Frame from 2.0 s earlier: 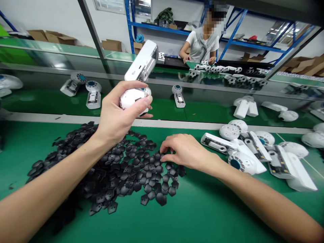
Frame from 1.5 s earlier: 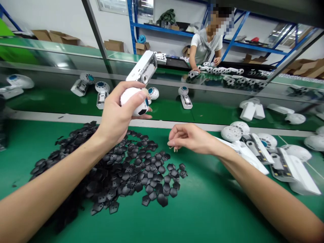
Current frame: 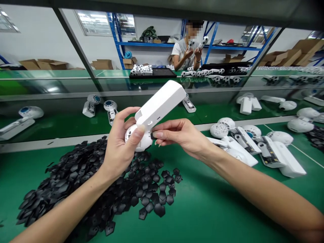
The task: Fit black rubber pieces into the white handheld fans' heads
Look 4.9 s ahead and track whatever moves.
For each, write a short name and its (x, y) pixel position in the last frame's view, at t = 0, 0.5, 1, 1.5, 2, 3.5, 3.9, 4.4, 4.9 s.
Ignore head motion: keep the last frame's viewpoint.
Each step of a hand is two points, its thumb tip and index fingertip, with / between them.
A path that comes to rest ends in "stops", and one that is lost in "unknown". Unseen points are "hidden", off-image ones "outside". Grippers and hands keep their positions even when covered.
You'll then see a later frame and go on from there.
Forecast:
white handheld fan: (154, 115) (159, 118) (157, 130) (159, 127) (152, 99) (212, 108) stops
white handheld fan: (111, 111) (111, 111) (111, 111) (111, 111) hidden (132, 124) (137, 125) (139, 129) (141, 131)
black pentagonal rubber piece: hidden hidden hidden hidden hidden (157, 141) (156, 133) (155, 130) (159, 130)
left hand: (145, 126)/(139, 111) (148, 132)/(144, 114) (150, 138)/(147, 123) (140, 132)/(137, 113) (155, 97)/(149, 97) (149, 115)/(139, 115) (147, 110)/(140, 110) (150, 113)/(142, 113) (152, 116)/(143, 115)
right hand: (151, 136)/(152, 132) (149, 137)/(153, 135) (142, 156)/(143, 142) (129, 157)/(137, 148) (149, 130)/(159, 130) (157, 144)/(157, 144) (153, 136)/(156, 136) (155, 131)/(153, 130) (156, 131)/(158, 129)

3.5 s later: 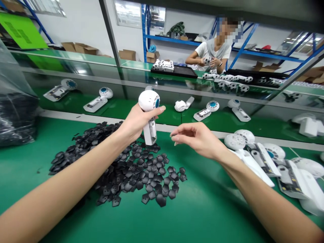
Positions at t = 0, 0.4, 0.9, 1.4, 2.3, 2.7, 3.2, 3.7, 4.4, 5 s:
white handheld fan: (149, 115) (155, 116) (158, 120) (159, 122) (162, 123) (164, 125) (171, 139) (174, 147) (174, 148) (165, 121)
black pentagonal rubber piece: (171, 136) (175, 128) (174, 125) (177, 125) (182, 121) (184, 119) (179, 124) (170, 132) (172, 132) hidden
left hand: (169, 109)/(159, 107) (170, 103)/(161, 103) (172, 107)/(162, 106) (173, 110)/(163, 108) (173, 108)/(165, 109) (175, 111)/(164, 106) (180, 107)/(169, 113) (181, 112)/(170, 122) (192, 107)/(175, 120) (183, 112)/(168, 105)
right hand: (171, 139)/(170, 139) (173, 129)/(173, 131) (174, 126)/(171, 124) (175, 125)/(176, 124) (181, 123)/(182, 124) (181, 121)/(184, 118) (176, 124)/(180, 126) (165, 132)/(172, 136) (164, 129)/(180, 126) (182, 170)/(183, 170)

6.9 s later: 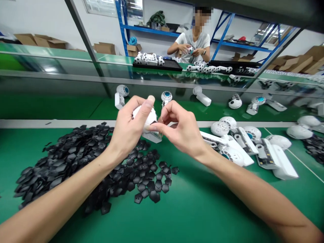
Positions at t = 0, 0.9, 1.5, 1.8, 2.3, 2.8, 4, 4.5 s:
white handheld fan: (148, 122) (153, 119) (144, 119) (147, 103) (154, 107) (150, 104) (127, 90) (133, 87)
black pentagonal rubber piece: (153, 124) (159, 126) (148, 123) (152, 114) hidden hidden hidden hidden
black pentagonal rubber piece: (175, 170) (174, 168) (164, 132) (169, 109) (159, 114) (161, 117) hidden hidden
black pentagonal rubber piece: hidden hidden hidden hidden hidden hidden (158, 156) (154, 149)
left hand: (155, 97)/(151, 115) (168, 104)/(160, 114) (156, 105)/(150, 119) (153, 102)/(151, 100) (153, 100)/(158, 102) (169, 121)/(155, 103) (137, 88)/(128, 87) (136, 93)/(135, 96)
right hand: (143, 127)/(165, 122) (174, 170)/(176, 169) (162, 137)/(164, 134) (160, 107)/(164, 115) (154, 117)/(158, 118) (162, 122)/(152, 124) (162, 157)/(164, 158) (156, 149)/(155, 152)

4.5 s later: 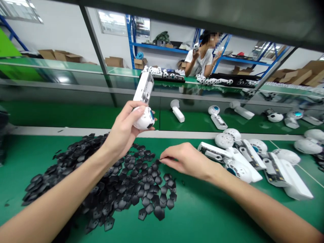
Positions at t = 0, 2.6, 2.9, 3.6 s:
white handheld fan: (144, 101) (124, 95) (118, 85) (121, 91)
black pentagonal rubber piece: (160, 160) hidden (130, 139) hidden
left hand: (147, 107)/(146, 109) (130, 90)/(127, 95) (107, 77)/(117, 84) (126, 95)/(128, 97)

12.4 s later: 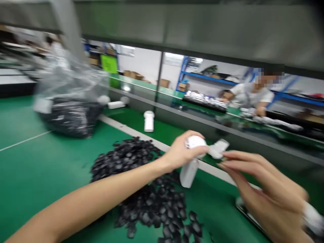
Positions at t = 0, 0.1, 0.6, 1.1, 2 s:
white handheld fan: (192, 159) (192, 158) (204, 160) (206, 161) (194, 154)
black pentagonal rubber piece: hidden (214, 161) (217, 156) (221, 161) hidden
left hand: (217, 152)/(207, 143) (215, 146)/(207, 142) (219, 143)/(212, 143) (232, 167)/(209, 146) (215, 150)/(201, 136)

